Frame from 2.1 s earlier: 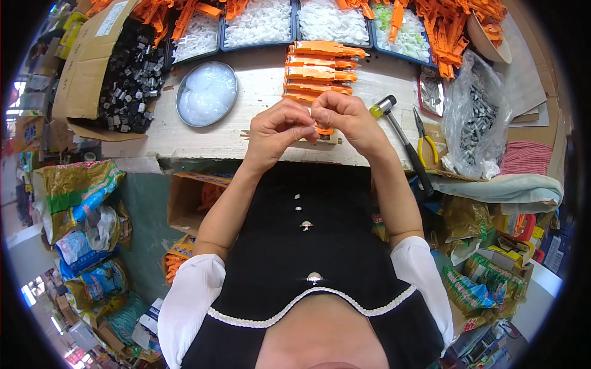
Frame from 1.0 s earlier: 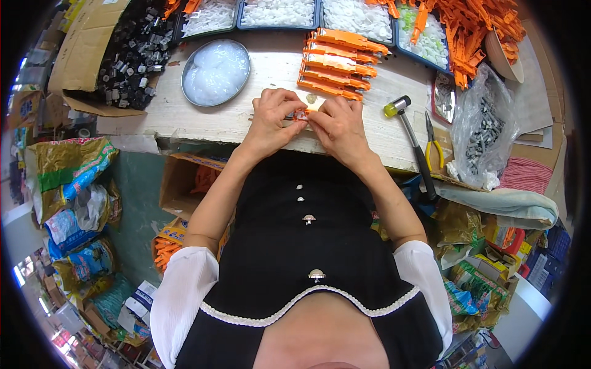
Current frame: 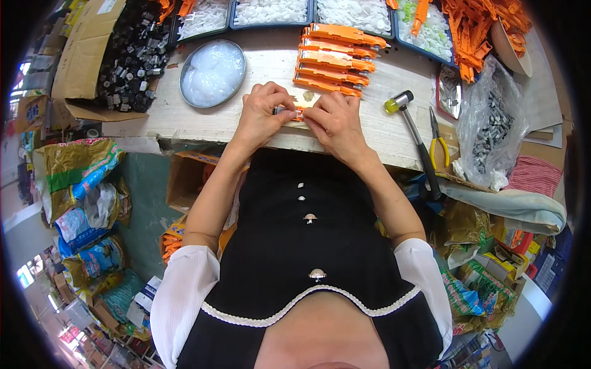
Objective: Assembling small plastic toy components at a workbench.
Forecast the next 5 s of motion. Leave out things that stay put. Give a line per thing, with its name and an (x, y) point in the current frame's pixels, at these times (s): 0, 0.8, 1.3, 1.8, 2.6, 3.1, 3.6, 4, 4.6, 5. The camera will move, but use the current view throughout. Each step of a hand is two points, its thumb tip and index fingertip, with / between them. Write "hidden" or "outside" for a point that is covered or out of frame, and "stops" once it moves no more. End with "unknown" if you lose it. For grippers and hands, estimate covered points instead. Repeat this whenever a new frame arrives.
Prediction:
left hand: (293, 115)/(290, 109) (290, 117)/(289, 113) (291, 117)/(290, 112) (291, 115)/(289, 111) (288, 117)/(283, 108) (290, 124)/(285, 110) (295, 105)/(292, 92) (388, 32)/(391, 27) (413, 22)/(410, 16) (403, 26)/(403, 23)
right hand: (308, 121)/(308, 115) (369, 114)/(370, 110) (360, 115)/(361, 110) (360, 115)/(361, 110) (332, 120)/(334, 115) (306, 125)/(304, 116) (375, 102)/(376, 93) (448, 104)/(451, 98) (446, 92)/(445, 89) (445, 92)/(444, 90)

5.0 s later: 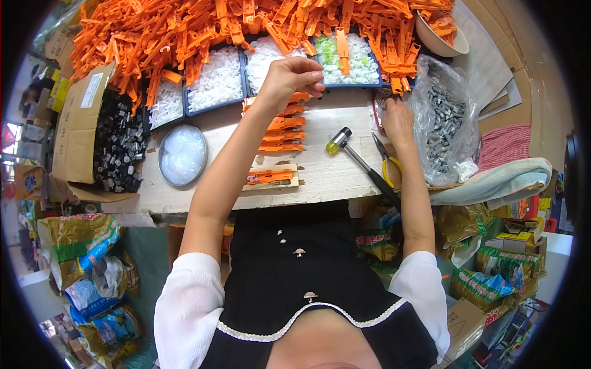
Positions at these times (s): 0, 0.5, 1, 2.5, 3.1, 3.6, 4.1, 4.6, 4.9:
small white plastic piece: (320, 76) (281, 150) (273, 172) hidden hidden hidden hidden hidden hidden
small white plastic piece: hidden hidden hidden hidden (338, 52) (284, 162) (276, 169) (272, 171) (269, 169)
tiny metal spring: hidden (357, 121) (276, 166) hidden hidden (295, 155) (279, 166) (275, 170) (272, 170)
left hand: (319, 72)/(320, 69) (275, 151)/(284, 142) (266, 174)/(273, 166) (327, 63)/(327, 63) (338, 57)/(336, 55) (277, 162)/(279, 155) (270, 171)/(271, 164) (267, 174)/(268, 167) (264, 174)/(264, 166)
right hand: (389, 110)/(388, 108) (362, 115)/(359, 115) (278, 161)/(279, 162) (347, 146)/(346, 147) (347, 148)/(346, 149) (304, 148)/(301, 147) (283, 160)/(280, 162) (279, 168)/(278, 167) (277, 175)/(276, 171)

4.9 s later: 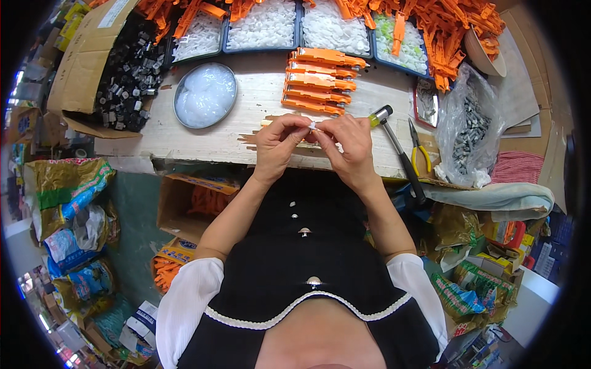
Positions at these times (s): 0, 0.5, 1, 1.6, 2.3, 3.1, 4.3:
left hand: (305, 130)/(307, 122) (308, 137)/(308, 125) (295, 136)/(294, 131) (293, 139)/(292, 133) (295, 136)/(292, 133) (296, 138)/(296, 133) (193, 39)/(188, 37)
right hand: (320, 134)/(322, 129) (317, 135)/(318, 130) (321, 135)/(321, 133) (307, 135)/(307, 133) (327, 124)/(327, 120) (469, 136)/(471, 136) (460, 158)/(461, 153)

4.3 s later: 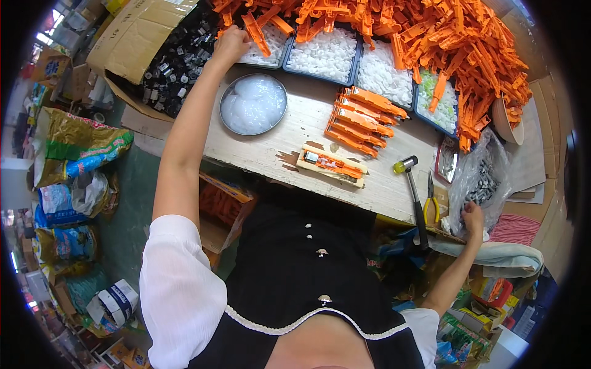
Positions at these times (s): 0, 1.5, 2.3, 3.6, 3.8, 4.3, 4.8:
grey metal cylindrical part: hidden hidden (370, 160) (340, 167) (338, 167) (362, 170) (354, 170)
thin white plastic pin: hidden (243, 127) (321, 146) (330, 158) (329, 157) (326, 147) (335, 163)
left hand: (249, 44)/(245, 40) (242, 129)/(244, 127) (314, 149)/(318, 144) (328, 157)/(331, 155) (326, 155)/(329, 153) (325, 150)/(326, 147) (329, 169)/(332, 155)
right hand: (465, 213)/(467, 209) (470, 201)/(472, 201) (359, 168)/(363, 153) (348, 175)/(348, 168) (351, 177)/(345, 167) (364, 178)/(364, 167) (359, 176)/(360, 166)

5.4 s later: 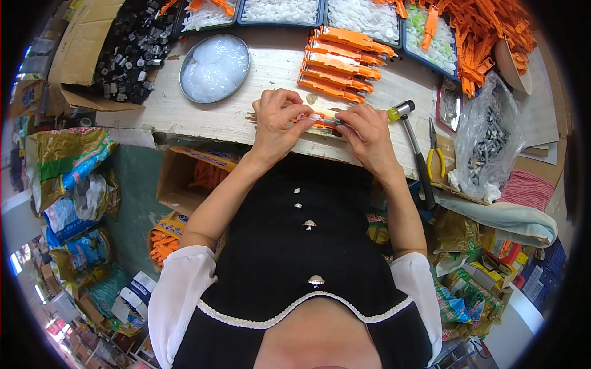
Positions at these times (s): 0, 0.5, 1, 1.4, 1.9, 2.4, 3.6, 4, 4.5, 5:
small mallet with yellow tip: (414, 139) (414, 139) (414, 139) (414, 139) (414, 139) (414, 139) (370, 145) (364, 145) (356, 145) (349, 128)
orange plastic cover half: (430, 28) (430, 28) (430, 28) (430, 28) (442, 15) (295, 113) (315, 116) (313, 115) (306, 114) (307, 118)
left hand: (311, 124)/(309, 113) (309, 124)/(307, 123) (310, 123)/(307, 122) (306, 126)/(305, 123) (310, 123)/(310, 110) (292, 126)/(292, 99) (274, 122)/(314, 121) (277, 119)/(315, 121) (285, 113)/(307, 93) (287, 117)/(301, 81)
right hand: (341, 129)/(339, 118) (350, 134)/(340, 124) (353, 133)/(338, 127) (407, 58)/(408, 55) (432, 24)/(440, 19) (311, 126)/(308, 108) (365, 141)/(367, 130) (352, 137)/(357, 131) (341, 134)/(344, 120) (329, 108)/(338, 109)

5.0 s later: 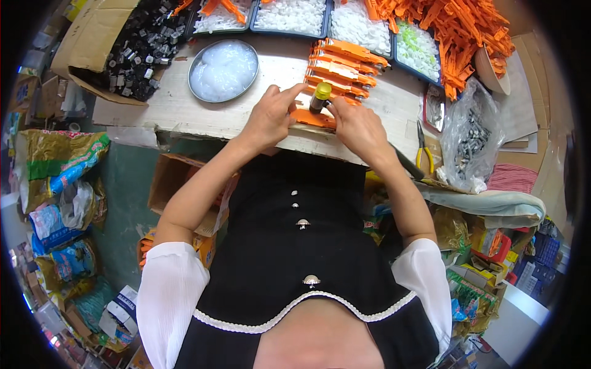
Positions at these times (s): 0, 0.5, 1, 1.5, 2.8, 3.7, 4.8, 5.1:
small mallet with yellow tip: (351, 125) (349, 101) (338, 109) (349, 108) (406, 123) (405, 129) stops
orange plastic cover half: (310, 118) (313, 115) (306, 115) (312, 114) (337, 72) hidden hidden hidden
orange plastic housing half: (233, 9) (233, 9) (233, 9) (233, 9) (233, 9) outside (276, 86) (306, 115)
left hand: (291, 117)/(307, 83) (318, 153)/(331, 137) (316, 157)/(327, 141) (318, 157)/(327, 144) (337, 80)/(346, 72) (163, 85)/(162, 81) (171, 99)/(168, 94) (174, 94)/(165, 87)
right hand: (331, 108)/(339, 110) (334, 93)/(331, 86) (316, 105)/(317, 96) (330, 99)/(330, 93) (406, 119)/(407, 110) (235, 0)/outside (293, 96)/(283, 77) (316, 129)/(309, 112)

